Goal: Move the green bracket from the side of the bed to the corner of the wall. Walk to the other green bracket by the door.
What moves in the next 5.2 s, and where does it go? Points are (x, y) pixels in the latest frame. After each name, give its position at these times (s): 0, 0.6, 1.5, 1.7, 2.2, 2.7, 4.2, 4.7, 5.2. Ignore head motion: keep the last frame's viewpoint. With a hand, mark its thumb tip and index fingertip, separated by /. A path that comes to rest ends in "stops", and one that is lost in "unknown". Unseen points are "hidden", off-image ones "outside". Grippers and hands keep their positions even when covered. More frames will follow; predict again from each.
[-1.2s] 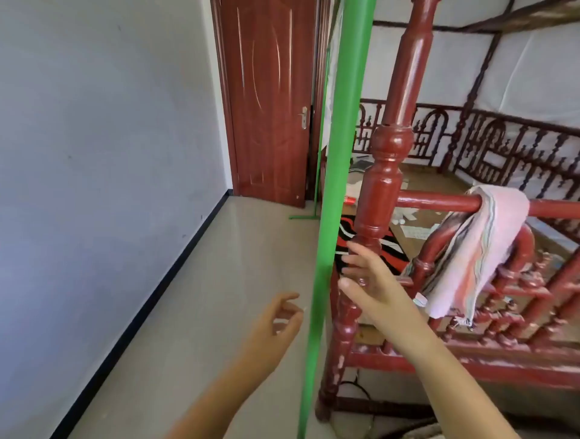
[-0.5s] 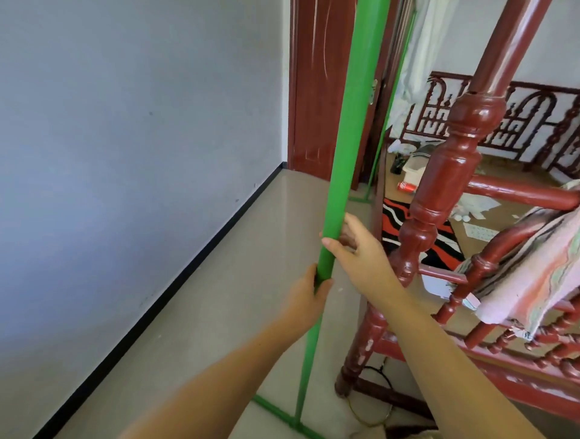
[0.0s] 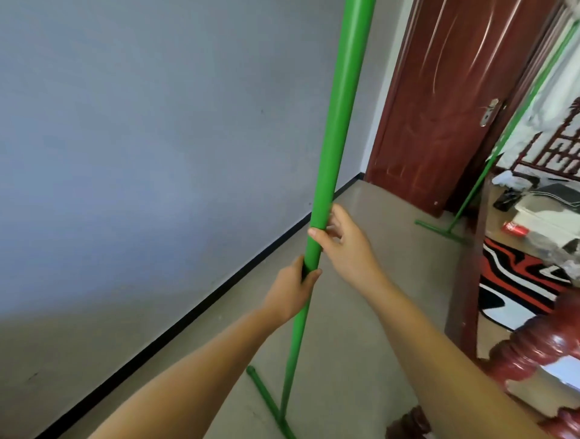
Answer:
green T-footed pole bracket: (319, 219) (113, 178) outside outside outside stops
left hand: (320, 269)/(312, 271) (139, 223)/(138, 225) outside outside (2, 328)/outside (204, 321)/(208, 294) (417, 173)/(417, 167) (441, 164)/(444, 156) (451, 140)/(454, 135)
right hand: (308, 229)/(311, 218) (101, 184)/(106, 173) outside outside (137, 268)/(129, 252) (309, 311)/(318, 296) (481, 202)/(488, 201) (502, 180)/(507, 176) (495, 150)/(499, 149)

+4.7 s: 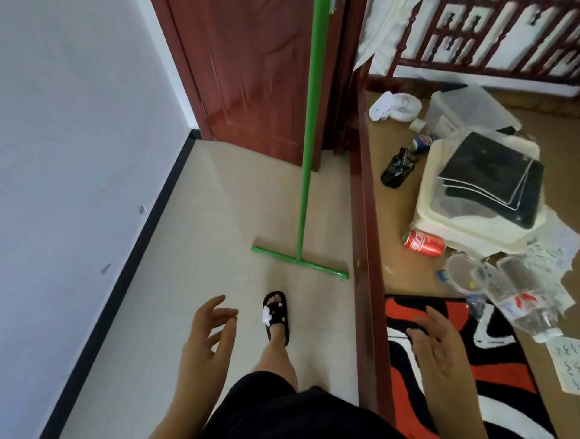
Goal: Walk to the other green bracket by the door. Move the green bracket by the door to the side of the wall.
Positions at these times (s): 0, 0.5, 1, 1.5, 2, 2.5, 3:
green T-footed pole bracket: (311, 127) (311, 127) (318, 45) (236, 32) (122, 26) (40, 20) outside
left hand: (235, 319)/(231, 298) (260, 149)/(261, 129) (318, 102)/(314, 93) (254, 83)/(250, 90) (154, 67)/(158, 84) (81, 54)/(88, 61) (52, 50)/(54, 58)
right hand: (415, 330)/(422, 303) (371, 158)/(377, 147) (314, 53)/(305, 34) (235, 41)/(227, 27) (123, 27)/(116, 25) (46, 8)/(38, 10) (13, 6)/(5, 8)

